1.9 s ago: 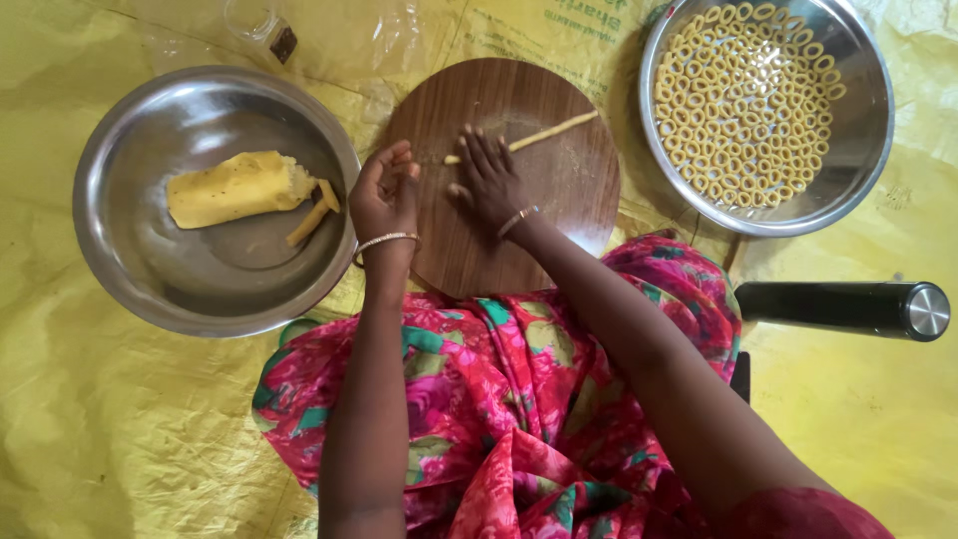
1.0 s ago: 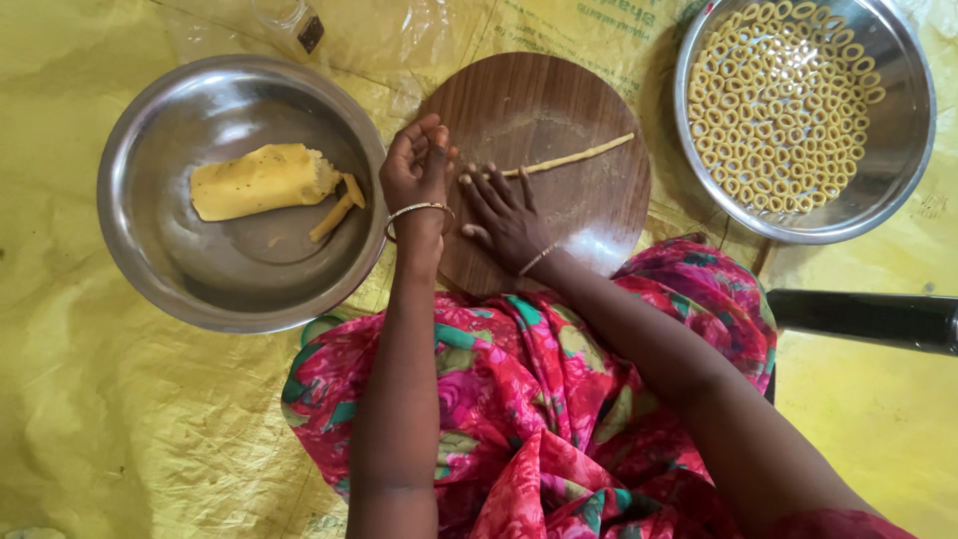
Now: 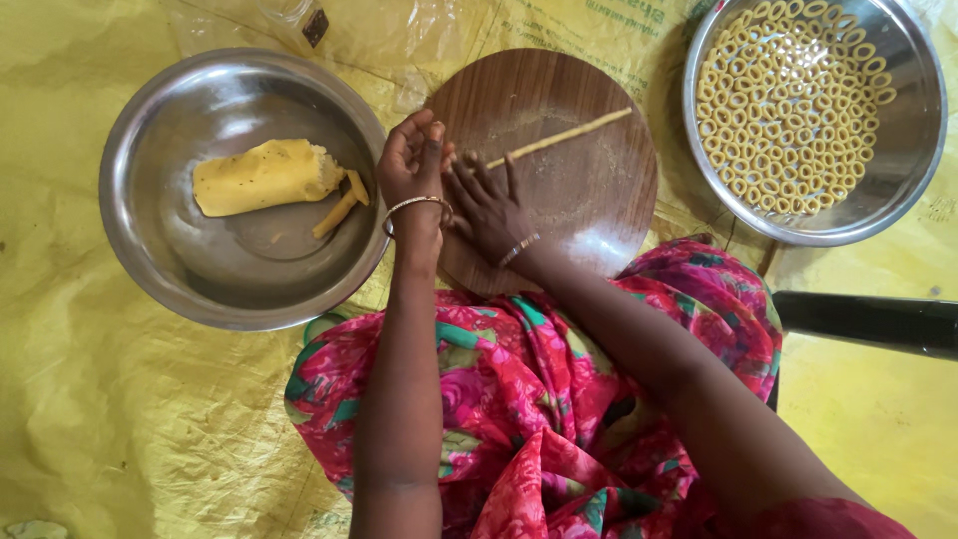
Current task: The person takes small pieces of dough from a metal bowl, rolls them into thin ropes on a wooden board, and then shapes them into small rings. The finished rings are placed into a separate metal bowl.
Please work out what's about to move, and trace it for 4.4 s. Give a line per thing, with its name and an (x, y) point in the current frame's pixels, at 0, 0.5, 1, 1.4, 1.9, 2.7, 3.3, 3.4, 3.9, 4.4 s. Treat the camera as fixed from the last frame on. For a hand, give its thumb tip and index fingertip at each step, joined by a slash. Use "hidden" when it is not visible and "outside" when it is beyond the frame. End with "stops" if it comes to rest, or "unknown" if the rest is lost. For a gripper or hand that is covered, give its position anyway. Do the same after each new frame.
thin yellow dough rope: (546, 142) (544, 140) (545, 157) (539, 167) (535, 167) (540, 169) (537, 163) (539, 175) (539, 182) (540, 164)
right hand: (447, 220)/(449, 169) (444, 204)/(447, 155) (445, 200)/(457, 146) (456, 230)/(467, 175) (455, 238)/(467, 183) (467, 220)/(475, 168) (466, 223)/(479, 171) (469, 230)/(481, 179) (480, 234)/(493, 182) (475, 200)/(493, 146)

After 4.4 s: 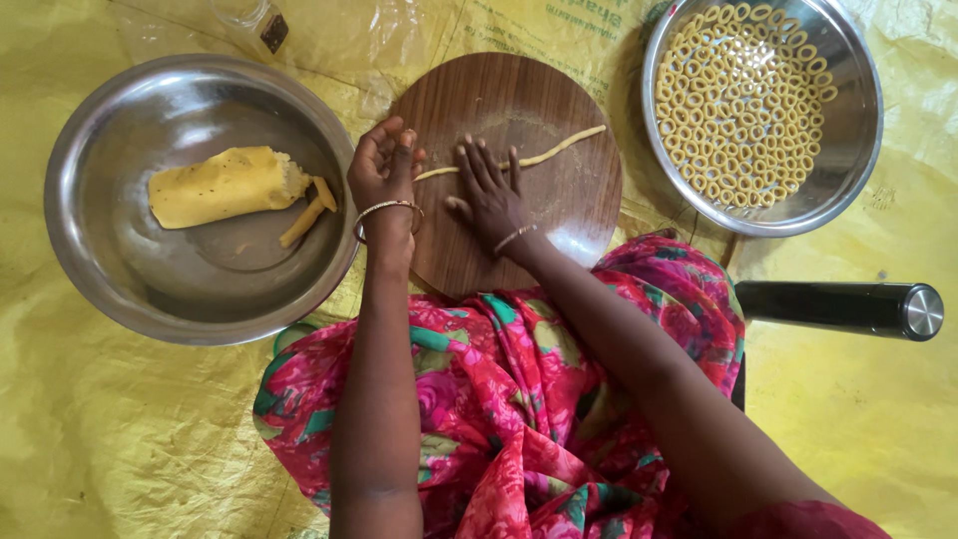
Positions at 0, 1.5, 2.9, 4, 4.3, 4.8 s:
thin yellow dough rope: (510, 163) (509, 190) (502, 177) (501, 174) (501, 170) (503, 180)
left hand: (409, 134)/(402, 124) (451, 185)/(443, 180) (407, 176)/(409, 168) (412, 170)/(412, 161) (419, 174)/(413, 163) (410, 169)/(411, 161)
right hand: (447, 201)/(463, 147) (512, 198)/(505, 161) (458, 225)/(462, 177) (471, 215)/(481, 168) (471, 194)/(485, 148) (469, 225)/(478, 175)

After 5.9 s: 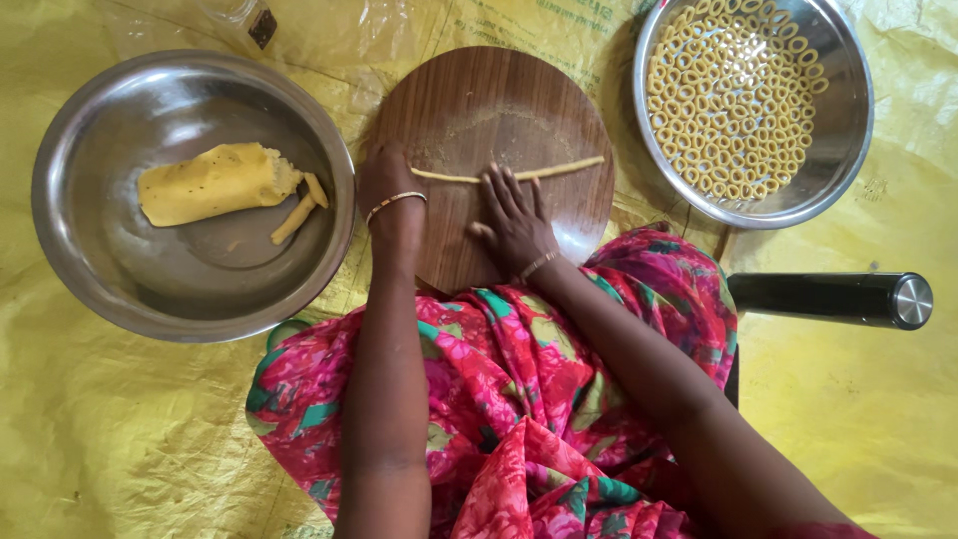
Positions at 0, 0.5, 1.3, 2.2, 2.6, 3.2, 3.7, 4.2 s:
thin yellow dough rope: (501, 178) (505, 180) (505, 168) (508, 165) stops
left hand: (404, 166)/(402, 159) (405, 160)/(405, 153) (414, 163)/(407, 145) (420, 168)/(409, 145) (415, 157)/(411, 151) (417, 157)/(412, 143) stops
right hand: (474, 225)/(489, 175) (478, 228)/(496, 178) (476, 199)/(500, 148) (482, 189)/(511, 137) (489, 193)/(517, 143) (496, 187)/(528, 135) (500, 190)/(535, 139) (507, 188)/(542, 139)

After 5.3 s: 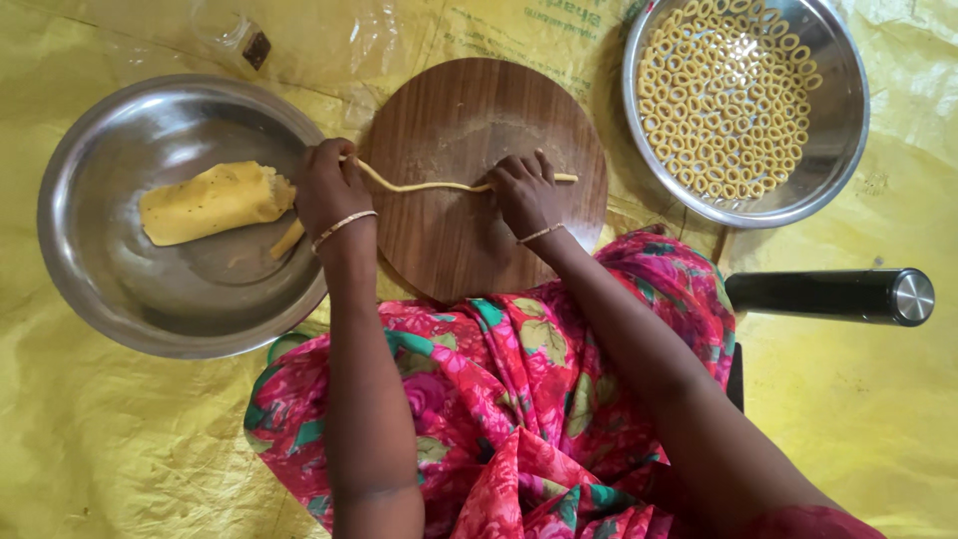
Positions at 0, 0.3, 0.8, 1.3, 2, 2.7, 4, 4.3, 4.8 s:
thin yellow dough rope: (457, 186) (455, 186) (459, 189) (463, 189) (468, 171) (474, 181) (482, 172) stops
left hand: (348, 153)/(345, 143) (356, 153)/(353, 140) (360, 147)/(358, 138) (365, 146)/(364, 133) (372, 145)/(372, 134) (373, 142)/(374, 131) (380, 145)/(381, 134) stops
right hand: (503, 188)/(492, 176) (478, 212)/(479, 175) (465, 232)/(478, 184) (470, 232)/(482, 185) (463, 186)/(489, 136) (480, 236)/(508, 184) (499, 192)/(533, 146) (500, 216)/(537, 169) (505, 214)/(543, 165)

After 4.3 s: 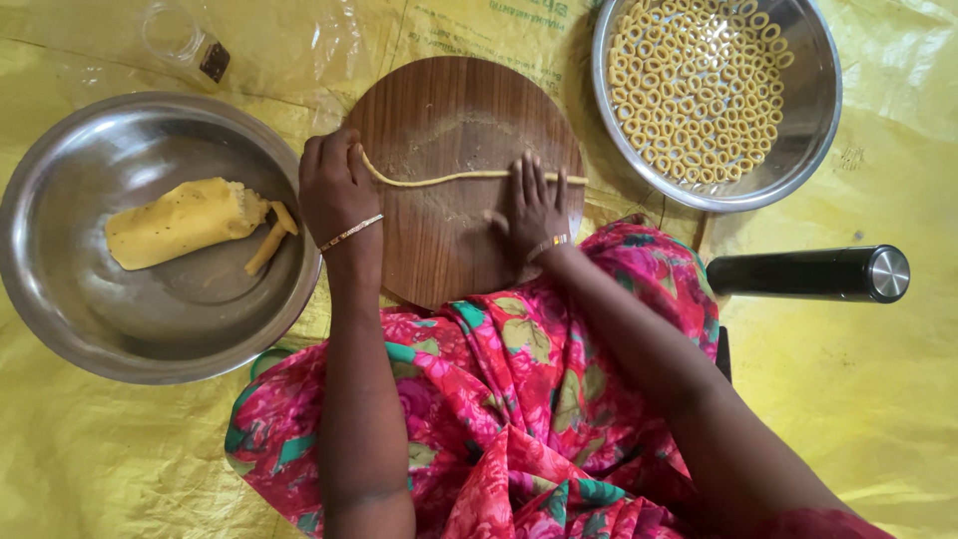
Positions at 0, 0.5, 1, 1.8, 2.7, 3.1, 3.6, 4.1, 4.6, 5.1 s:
thin yellow dough rope: (464, 175) (465, 174) (466, 173) (505, 165) (493, 163) (520, 168) (535, 170) stops
left hand: (353, 147)/(353, 136) (353, 148)/(353, 138) (352, 148)/(352, 137) (459, 165)/(446, 125) (422, 192)/(430, 200) (435, 179)/(437, 176) (444, 171)/(440, 162) (449, 170)/(446, 165) (458, 174)/(455, 168) (432, 166)/(424, 160)
right hand: (487, 210)/(521, 159) (491, 207)/(527, 155) (496, 210)/(535, 159) (474, 173)/(473, 150) (454, 199)/(456, 188) (482, 172)/(473, 173) (469, 178)/(469, 161) (466, 177)/(466, 167) (465, 174)/(450, 158) (461, 181)/(456, 161)

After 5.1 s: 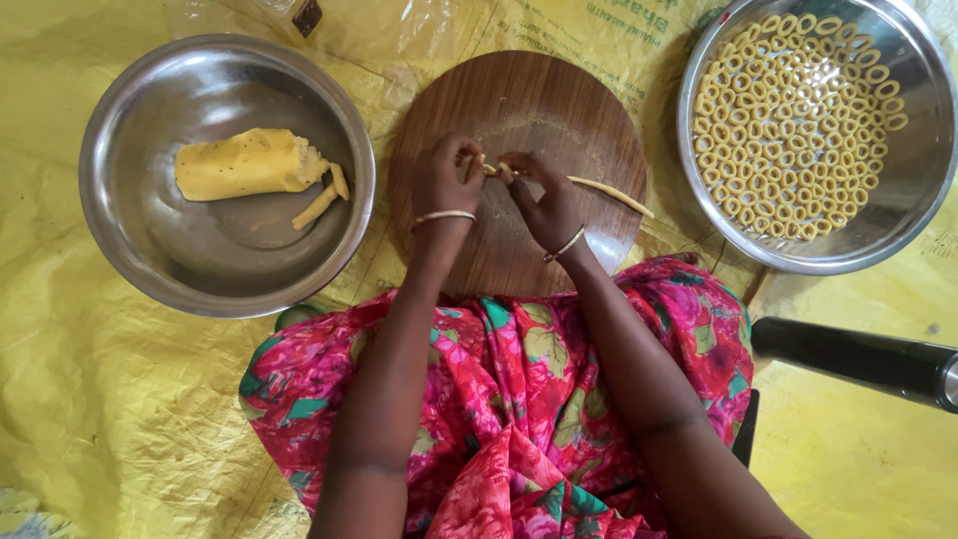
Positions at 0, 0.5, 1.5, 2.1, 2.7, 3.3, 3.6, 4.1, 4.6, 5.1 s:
small yellow dough ring: hidden (501, 167) (500, 173) (478, 177) (475, 200) (473, 222) stops
small yellow dough ring: hidden hidden hidden hidden hidden (503, 174) (503, 179) (500, 183) (484, 178) (485, 165)
left hand: (481, 157)/(475, 149) (493, 156)/(495, 149) (486, 158)/(494, 157) (478, 169)/(482, 163) (475, 178)/(490, 182) (486, 164)/(499, 159) (494, 165)/(502, 165) (501, 182)/(500, 173) (481, 176)/(477, 173) (482, 158)/(476, 152)
right hand: (506, 177)/(506, 157) (509, 172)/(509, 164) (515, 170)/(509, 164) (519, 163)/(518, 140) (503, 183)/(499, 163) (522, 178)/(520, 162) (515, 178)/(518, 166) (520, 179)/(511, 154) (503, 189)/(498, 172) (507, 175)/(502, 167)

